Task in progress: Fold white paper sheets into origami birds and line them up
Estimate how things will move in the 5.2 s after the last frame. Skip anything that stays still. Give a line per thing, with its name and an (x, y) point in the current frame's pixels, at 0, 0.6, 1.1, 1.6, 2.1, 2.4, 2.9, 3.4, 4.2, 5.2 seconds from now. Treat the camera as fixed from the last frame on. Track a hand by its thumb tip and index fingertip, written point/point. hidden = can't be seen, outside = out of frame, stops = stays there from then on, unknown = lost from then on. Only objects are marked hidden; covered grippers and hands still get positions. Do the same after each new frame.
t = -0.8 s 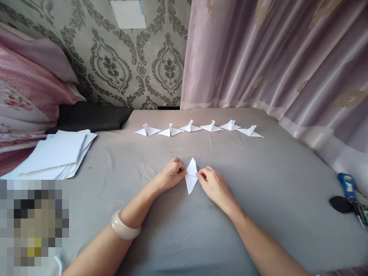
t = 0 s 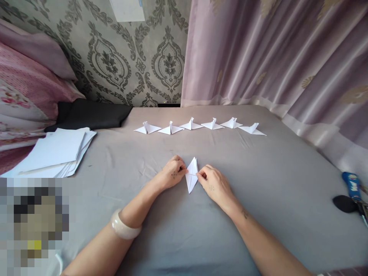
white origami paper bird: (192, 176) (192, 175) (193, 174) (195, 171) (194, 169) (194, 170) (198, 163) (201, 174) (198, 177) (197, 169)
left hand: (186, 170)/(184, 174) (186, 170)/(186, 172) (187, 177)/(189, 182) (198, 183)/(193, 181) (197, 181)/(192, 176) (194, 181)/(193, 184) (189, 162)/(192, 166) (197, 168)/(195, 168) (190, 178)/(194, 178) (192, 172)/(191, 177)
right hand: (199, 173)/(200, 179) (199, 174)/(198, 175) (203, 183)/(196, 183) (208, 179)/(197, 177) (204, 177)/(196, 166) (209, 171)/(205, 163) (202, 167)/(200, 163) (204, 168)/(203, 164) (208, 183)/(200, 176) (205, 173)/(203, 179)

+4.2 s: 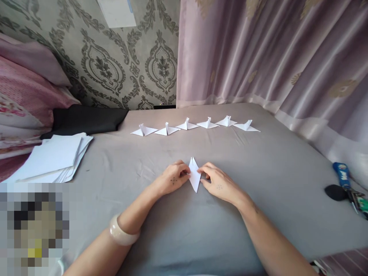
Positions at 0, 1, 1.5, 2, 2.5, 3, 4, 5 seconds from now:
white origami paper bird: (195, 175) (194, 168) (194, 168) (193, 168) (194, 165) (193, 167) (197, 167) (197, 169)
left hand: (187, 176)/(191, 176) (189, 170)/(189, 176) (189, 172)/(188, 175) (189, 173)/(187, 175) (196, 179)/(196, 180) (196, 189)/(197, 176) (188, 169)/(191, 170) (195, 165)/(189, 162)
right hand: (205, 180)/(197, 174) (201, 171)/(200, 177) (200, 171)/(200, 177) (200, 172)/(201, 177) (202, 173)/(196, 177) (204, 181)/(195, 175) (200, 167)/(203, 158) (202, 165)/(200, 164)

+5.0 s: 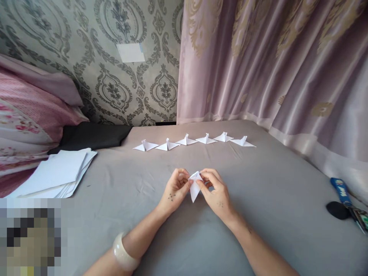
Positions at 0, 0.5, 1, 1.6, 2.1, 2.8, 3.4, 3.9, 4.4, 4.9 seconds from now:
left hand: (194, 180)/(188, 177) (193, 180)/(189, 178) (192, 183)/(191, 183) (192, 183)/(192, 180) (190, 186)/(189, 189) (194, 184)/(192, 190) (194, 183)/(195, 188) (193, 186)/(195, 188) (194, 184)/(196, 182) (194, 183)/(198, 185)
right hand: (200, 180)/(198, 180) (201, 180)/(203, 174) (201, 182)/(204, 177) (198, 183)/(193, 181) (199, 189)/(198, 183) (200, 184)/(196, 184) (196, 179)/(195, 184) stops

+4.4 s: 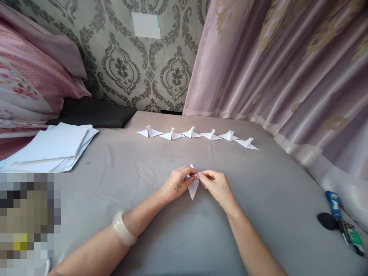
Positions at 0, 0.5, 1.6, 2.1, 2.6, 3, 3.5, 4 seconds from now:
white origami paper bird: (194, 182) (194, 182) (195, 182) (195, 182) (193, 181) (189, 175) (194, 173) (193, 173)
left hand: (196, 177)/(199, 176) (197, 176)/(200, 179) (198, 177)/(201, 180) (196, 176)/(199, 180) (194, 174)/(196, 176) (189, 170)/(188, 168) (197, 174)/(190, 172) (187, 176)/(188, 167)
right hand: (198, 174)/(197, 178) (198, 173)/(199, 179) (201, 178)/(203, 181) (201, 177)/(204, 183) (200, 175)/(195, 176) (197, 179)/(194, 180) (203, 177)/(198, 177) (197, 177)/(195, 179)

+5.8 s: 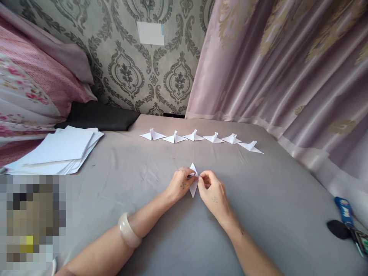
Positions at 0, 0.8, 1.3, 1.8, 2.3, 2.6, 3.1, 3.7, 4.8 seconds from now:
white origami paper bird: (194, 180) (193, 180) (194, 180) (196, 181) (195, 181) (193, 178) (195, 179) (194, 179) (131, 142)
left hand: (193, 177)/(197, 180) (194, 176)/(197, 180) (194, 178)/(198, 178) (198, 179)/(202, 179) (197, 178)/(202, 181) (195, 173)/(198, 176) (197, 176)/(200, 176) (195, 174)/(198, 176) (129, 142)/(127, 142)

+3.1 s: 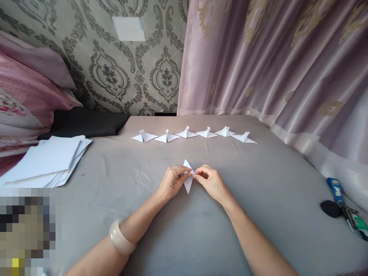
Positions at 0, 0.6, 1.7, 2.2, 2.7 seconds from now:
white origami paper bird: (189, 177) (188, 177) (118, 147) (124, 143) (121, 142)
left hand: (191, 174)/(193, 173) (189, 172)/(191, 174) (118, 147)/(116, 146) (126, 143)/(121, 140) (83, 144)/(78, 143)

